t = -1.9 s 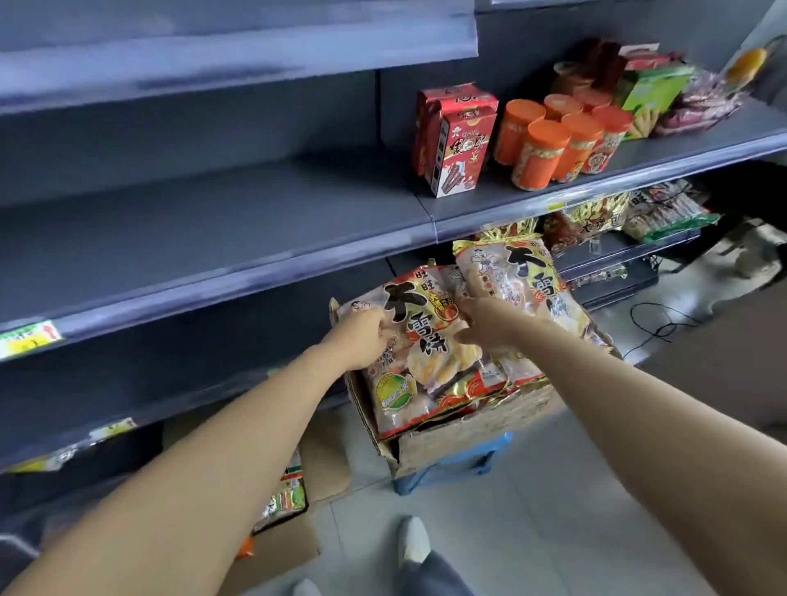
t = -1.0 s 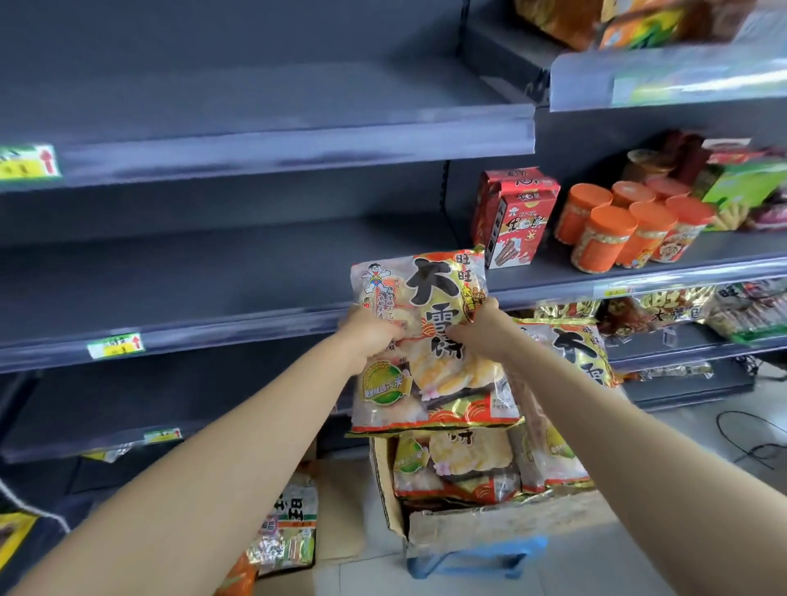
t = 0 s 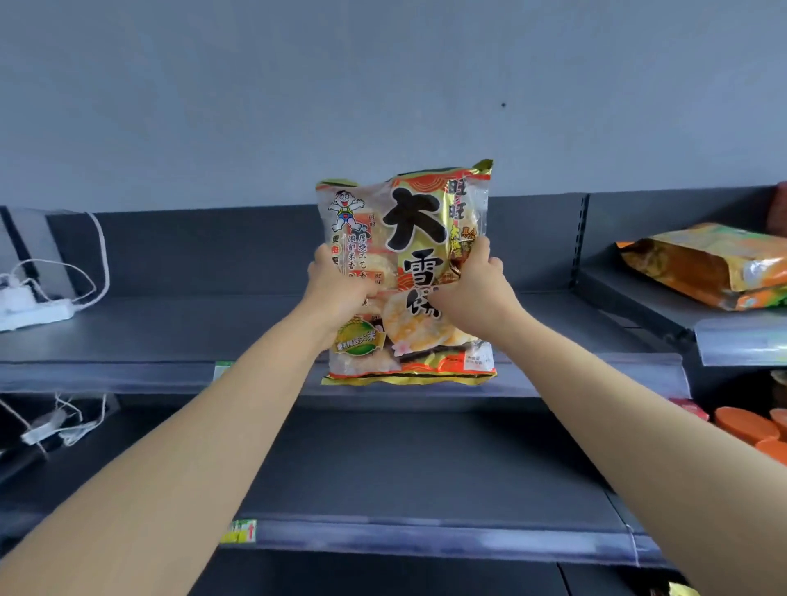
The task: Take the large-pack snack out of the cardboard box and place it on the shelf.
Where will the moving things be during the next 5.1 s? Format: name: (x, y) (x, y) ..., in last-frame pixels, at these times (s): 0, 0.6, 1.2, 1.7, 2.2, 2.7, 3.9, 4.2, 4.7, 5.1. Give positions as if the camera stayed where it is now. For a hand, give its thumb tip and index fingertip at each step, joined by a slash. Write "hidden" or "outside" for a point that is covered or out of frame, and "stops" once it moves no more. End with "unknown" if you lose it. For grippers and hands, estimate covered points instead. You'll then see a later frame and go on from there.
large white rice cracker pack: (407, 275) (261, 247) (167, 243) (174, 253) (178, 254) stops
left hand: (377, 287)/(348, 249) (228, 259)/(201, 217) (127, 262)/(102, 220) (133, 262)/(125, 231) (138, 275)/(139, 253) (164, 279)/(181, 266) outside outside outside outside/(631, 575)
right hand: (433, 292)/(470, 234) (274, 269)/(313, 218) (179, 265)/(214, 213) (172, 269)/(208, 228) (177, 283)/(204, 248) (190, 300)/(209, 279) outside outside outside outside

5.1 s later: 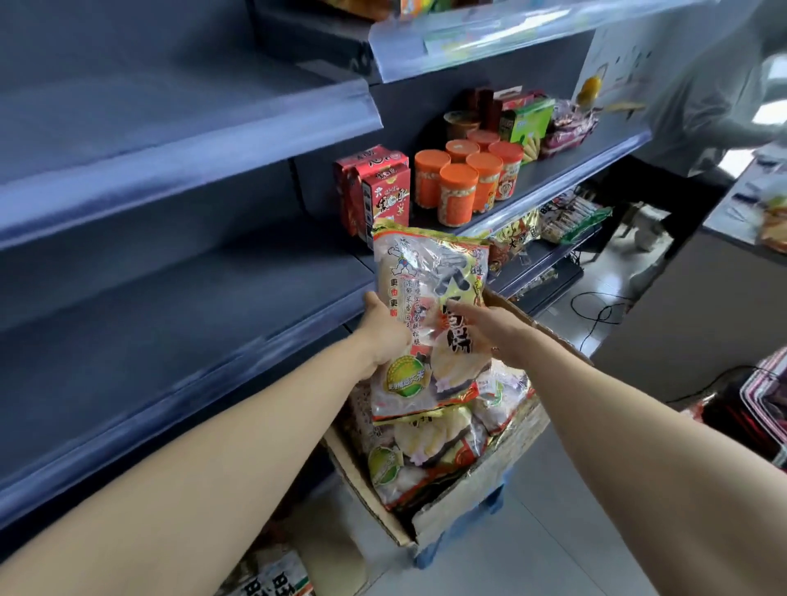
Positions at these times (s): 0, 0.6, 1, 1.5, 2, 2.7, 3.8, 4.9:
large white rice cracker pack: (429, 322) outside hidden hidden outside outside outside outside
large white rice cracker pack: (502, 391) (502, 391) (502, 391) (502, 391) (502, 391) (502, 391) (502, 391) (477, 351)
left hand: (401, 334)/(377, 300) outside unknown
right hand: (439, 305)/(451, 316) outside/(166, 119) unknown

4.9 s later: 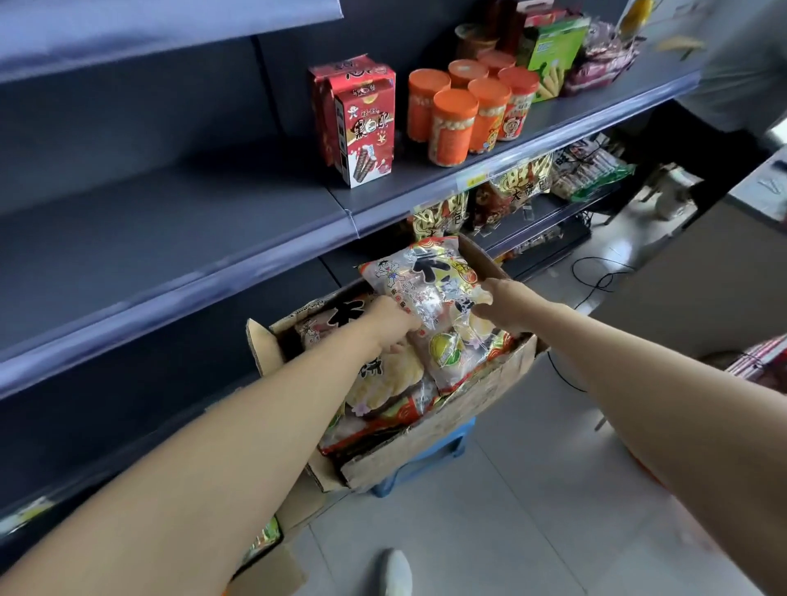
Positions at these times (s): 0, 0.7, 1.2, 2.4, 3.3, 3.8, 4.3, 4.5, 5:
large white rice cracker pack: (437, 307) (436, 303) (413, 222) hidden outside outside outside outside outside
left hand: (418, 324)/(411, 319) (430, 317)/(388, 298) (388, 262)/(364, 235) unknown
right hand: (471, 309)/(482, 291) (446, 289)/(477, 308) (458, 206)/(473, 233) unknown

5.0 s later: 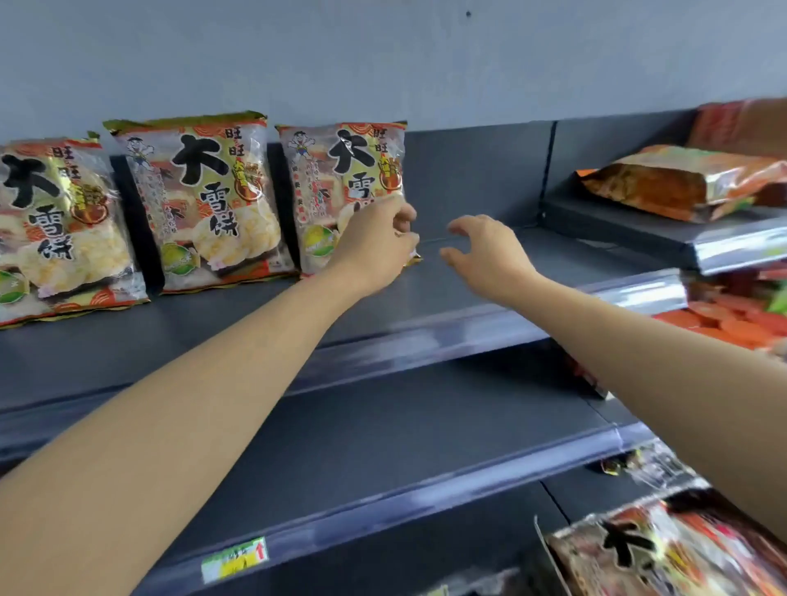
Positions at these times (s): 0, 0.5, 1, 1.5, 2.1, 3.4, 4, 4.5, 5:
large white rice cracker pack: (639, 559) (639, 559) (639, 559) outside outside (514, 182) (479, 170) (459, 176) (457, 203)
left hand: (412, 231)/(413, 215) (712, 485)/(702, 461) (678, 575)/(678, 573) outside (723, 592)/outside (468, 207)/(423, 161) (457, 188)/(430, 168) (436, 203)/(415, 182) (461, 205)/(449, 187)
right hand: (444, 246)/(450, 226) (744, 486)/(744, 456) (735, 577)/(739, 555) outside/(702, 574) (786, 559)/(750, 533) (555, 188)/(597, 141) (504, 180)/(527, 146) (486, 191)/(493, 170) (497, 195)/(494, 178)

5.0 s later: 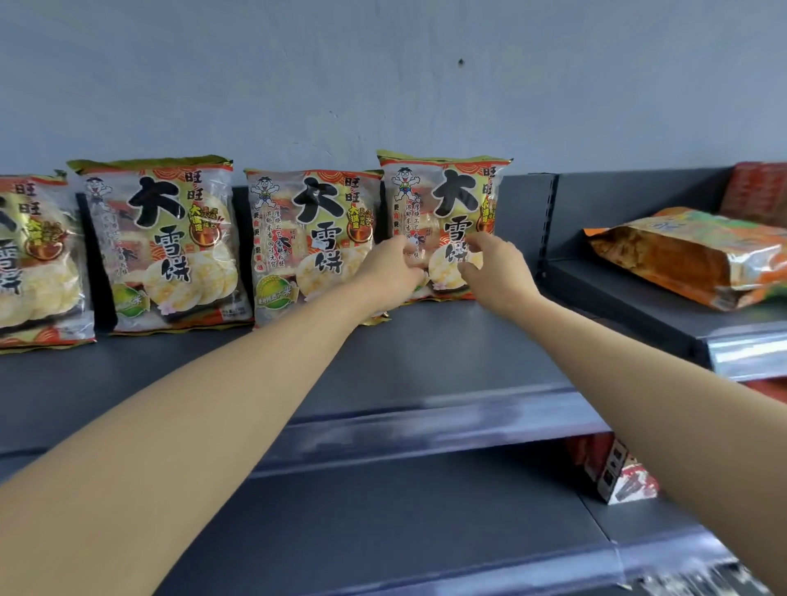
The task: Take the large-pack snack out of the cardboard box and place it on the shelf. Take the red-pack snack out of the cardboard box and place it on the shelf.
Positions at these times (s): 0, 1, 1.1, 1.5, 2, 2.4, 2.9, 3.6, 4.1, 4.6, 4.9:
left hand: (419, 270)/(413, 247) outside outside outside outside outside outside outside outside outside outside
right hand: (466, 260)/(467, 239) outside outside outside outside outside outside outside outside outside outside/(7, 561)

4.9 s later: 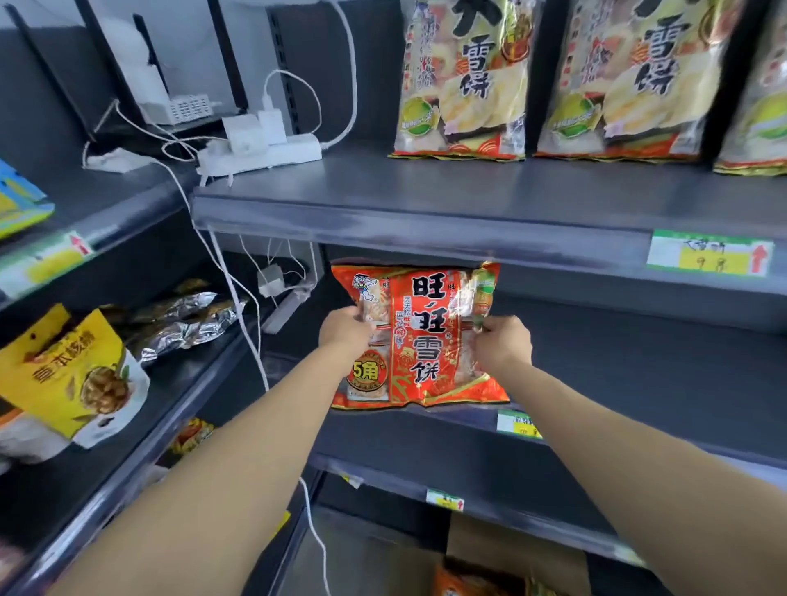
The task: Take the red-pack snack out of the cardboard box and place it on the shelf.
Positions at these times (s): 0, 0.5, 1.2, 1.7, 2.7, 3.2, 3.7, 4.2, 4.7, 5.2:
red rice cracker pack: (418, 335) (399, 292) (392, 267) (395, 264) (483, 297) stops
left hand: (371, 324)/(365, 309) (360, 278)/(364, 269) (356, 263)/(358, 248) (363, 277)/(354, 254) outside outside outside outside outside outside
right hand: (484, 337)/(471, 326) (441, 301)/(433, 301) (420, 268)/(415, 273) (410, 285)/(424, 267) outside outside outside outside outside outside

